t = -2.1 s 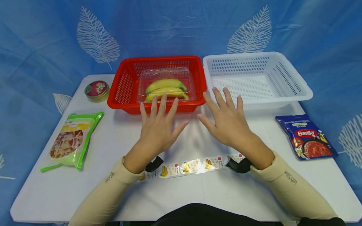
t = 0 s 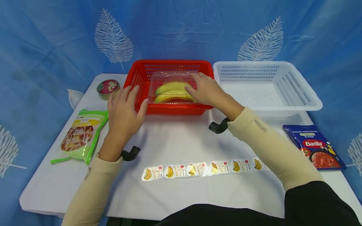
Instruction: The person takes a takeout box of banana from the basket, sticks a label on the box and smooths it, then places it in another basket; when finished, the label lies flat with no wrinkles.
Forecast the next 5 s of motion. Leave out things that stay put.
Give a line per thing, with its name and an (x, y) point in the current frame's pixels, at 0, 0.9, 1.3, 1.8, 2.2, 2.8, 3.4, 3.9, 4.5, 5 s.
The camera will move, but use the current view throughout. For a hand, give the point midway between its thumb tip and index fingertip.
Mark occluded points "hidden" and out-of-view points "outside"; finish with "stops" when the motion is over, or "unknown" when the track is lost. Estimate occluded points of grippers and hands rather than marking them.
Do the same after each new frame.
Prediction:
clear plastic box of bananas: (174, 89) (171, 88) (169, 87) (167, 85) (167, 84) (169, 80) (176, 78) (182, 97) (190, 131) (194, 136)
left hand: (142, 94) (127, 96) stops
right hand: (189, 81) (189, 79) (187, 78) (186, 76) (186, 74) (192, 70) (208, 67) (222, 86) (229, 122) (229, 131)

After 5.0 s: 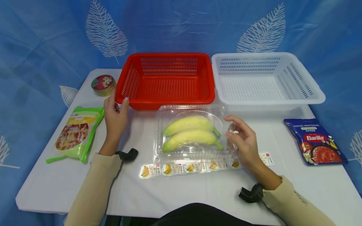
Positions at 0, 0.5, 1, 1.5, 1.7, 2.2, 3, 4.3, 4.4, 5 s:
white banana label sticker: (150, 171) (150, 171) (150, 171) (150, 171) (150, 171) (150, 171) (151, 171) (148, 166) (148, 164) (147, 141)
left hand: (120, 94) (120, 93) (118, 93) (126, 105) (144, 122) (153, 155) (158, 168) (148, 160) (147, 159) (148, 140)

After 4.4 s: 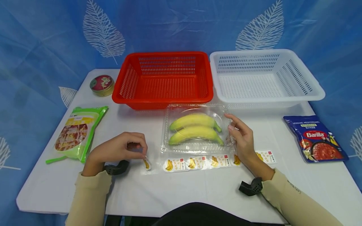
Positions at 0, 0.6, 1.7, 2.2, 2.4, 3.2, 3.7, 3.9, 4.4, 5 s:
white banana label sticker: (147, 163) (145, 141) (186, 124) (193, 124) stops
left hand: (146, 158) (146, 139) (192, 119) (201, 119) (203, 120) (200, 125) (167, 117) (160, 119) (168, 121) (171, 122)
right hand: (230, 121) (230, 121) (229, 121) (229, 121) (229, 121) (229, 121) (230, 120) (233, 118) (257, 106) (296, 91)

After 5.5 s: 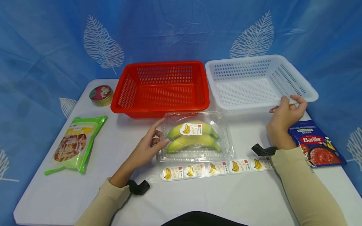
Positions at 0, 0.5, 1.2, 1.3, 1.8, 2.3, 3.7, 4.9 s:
clear plastic box of bananas: (195, 136) (199, 139) (213, 141) (212, 133) (215, 95) (226, 77) (248, 86) (254, 88)
white banana label sticker: (191, 129) (195, 132) (206, 130) (206, 123) (211, 86) (223, 68) (250, 78) (253, 82)
left hand: (168, 130) (170, 132) (173, 129) (173, 122) (182, 83) (200, 64) (236, 71) (244, 78)

